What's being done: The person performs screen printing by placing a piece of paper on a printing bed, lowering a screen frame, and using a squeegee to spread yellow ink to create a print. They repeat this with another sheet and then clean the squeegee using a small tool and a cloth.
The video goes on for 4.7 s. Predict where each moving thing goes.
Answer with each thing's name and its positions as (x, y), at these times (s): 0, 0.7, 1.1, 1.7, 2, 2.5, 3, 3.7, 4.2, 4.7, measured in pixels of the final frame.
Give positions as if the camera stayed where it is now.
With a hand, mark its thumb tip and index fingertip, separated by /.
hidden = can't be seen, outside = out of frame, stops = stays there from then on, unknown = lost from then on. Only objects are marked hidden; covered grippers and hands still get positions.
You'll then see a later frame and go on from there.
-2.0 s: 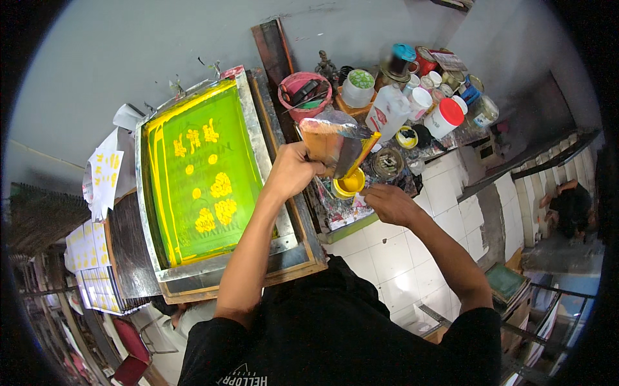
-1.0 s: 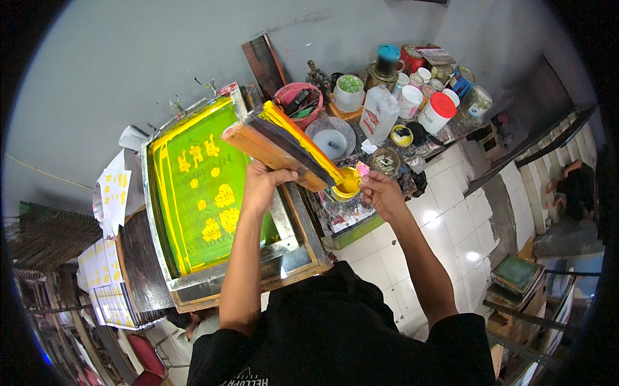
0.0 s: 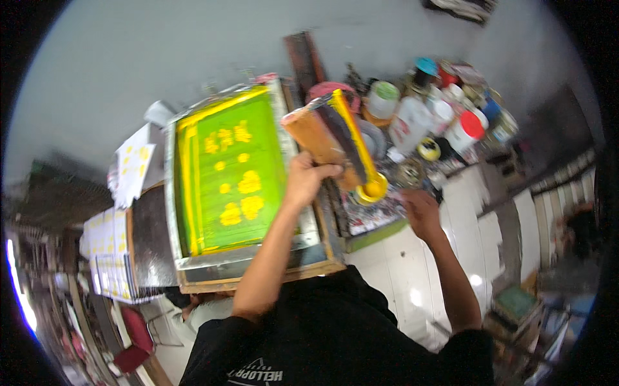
wooden squeegee with rubber blade: (332, 141) (213, 126) (223, 118) (224, 120) (225, 119) (227, 117) (234, 115) (220, 119) (216, 108) (216, 108)
small pink scraper card: (397, 197) (391, 196) (386, 221) (391, 229) (399, 238) (393, 238) (381, 234) (375, 217) (375, 209) (381, 203)
left hand: (337, 167)/(336, 155) (218, 129)/(222, 116) (231, 123)/(234, 113) (230, 126)/(233, 116) (231, 125)/(234, 115) (233, 124)/(237, 114) (241, 121)/(244, 113) (227, 126)/(230, 115) (232, 107)/(221, 103) (231, 105)/(222, 102)
right hand: (404, 206)/(403, 197) (392, 199)/(392, 198) (388, 224)/(388, 229) (392, 232)/(394, 236) (398, 244)/(399, 248) (393, 242)/(394, 247) (384, 239)/(386, 241) (379, 222)/(381, 227) (378, 214)/(379, 217) (383, 206)/(386, 209)

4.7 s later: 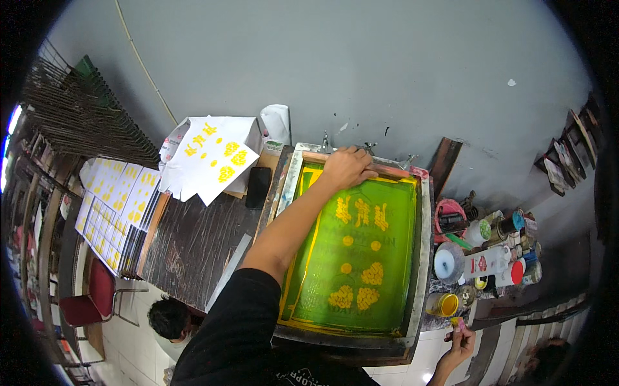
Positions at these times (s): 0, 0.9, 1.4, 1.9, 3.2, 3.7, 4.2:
wooden squeegee with rubber blade: (356, 165) (345, 215) (334, 276) (329, 314) (329, 306) (340, 303) (457, 271)
small pink scraper card: (458, 324) (459, 293) (455, 289) (453, 293) (462, 358) (470, 342) (480, 334)
left hand: (376, 175)/(364, 163) (374, 217)/(354, 213) (365, 276)/(345, 275) (355, 318)/(337, 316) (358, 309)/(319, 302) (373, 301)/(341, 291) (461, 254)/(449, 265)
right hand: (460, 328)/(459, 329) (461, 296)/(460, 298) (458, 294)/(459, 295) (457, 297)/(455, 296) (462, 363)/(462, 361) (469, 348)/(469, 346) (480, 340)/(482, 336)

